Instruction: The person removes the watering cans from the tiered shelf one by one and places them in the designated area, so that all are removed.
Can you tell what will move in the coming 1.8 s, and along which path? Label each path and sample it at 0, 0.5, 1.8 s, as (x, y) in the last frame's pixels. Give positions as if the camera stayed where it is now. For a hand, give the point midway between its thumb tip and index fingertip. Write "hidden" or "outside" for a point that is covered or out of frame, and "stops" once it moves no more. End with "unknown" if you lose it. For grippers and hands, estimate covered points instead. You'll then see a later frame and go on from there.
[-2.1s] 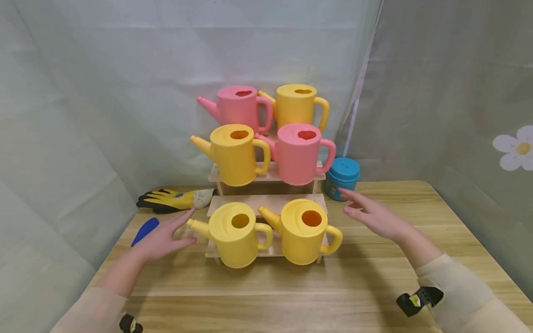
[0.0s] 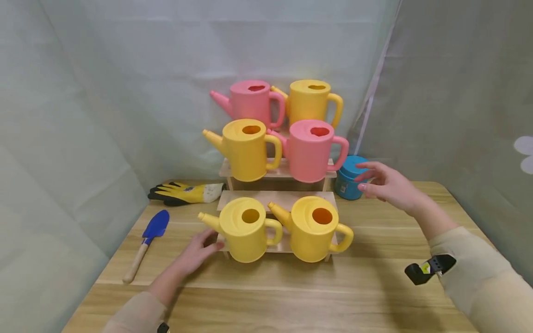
right hand: (348, 176) (350, 144) (325, 99)

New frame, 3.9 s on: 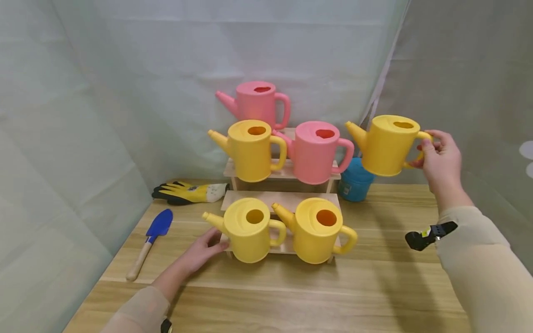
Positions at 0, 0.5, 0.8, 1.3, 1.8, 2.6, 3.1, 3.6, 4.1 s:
yellow watering can: (390, 145) (388, 167) (384, 179) (379, 194) (370, 201) stops
right hand: (416, 135) (413, 160) (408, 173) (401, 190) (390, 198) (387, 200) (393, 199) (408, 171) (379, 133)

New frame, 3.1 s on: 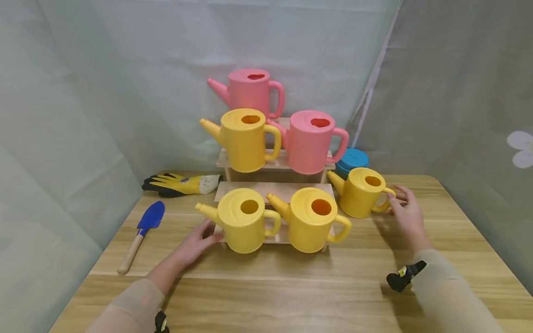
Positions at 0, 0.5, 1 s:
right hand: (386, 190) (401, 162) (373, 123)

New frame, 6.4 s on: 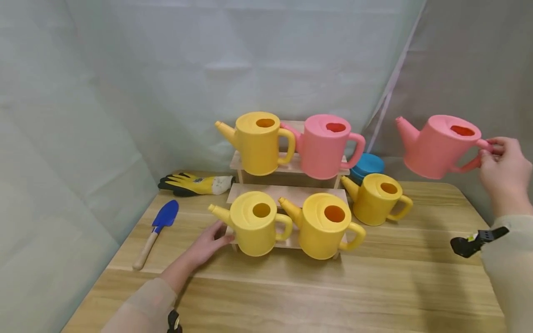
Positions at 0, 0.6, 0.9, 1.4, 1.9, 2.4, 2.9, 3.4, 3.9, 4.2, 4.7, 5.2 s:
pink watering can: (441, 146) (450, 176) (449, 189) (441, 204) (437, 205) stops
right hand: (483, 145) (489, 180) (482, 194) (467, 209) (464, 210) (464, 210) (461, 209) (475, 198) (438, 165) (410, 155) (373, 148) (353, 141)

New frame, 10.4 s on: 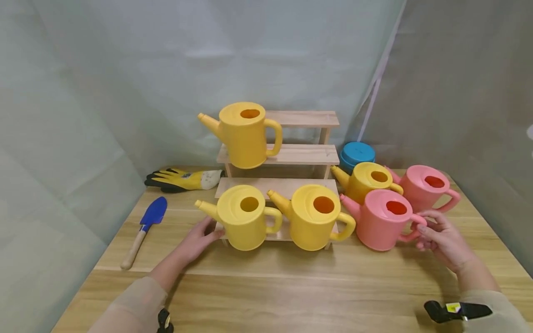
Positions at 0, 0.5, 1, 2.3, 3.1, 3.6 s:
right hand: (409, 220) (407, 222) (404, 223) (405, 225) (395, 177) (340, 151)

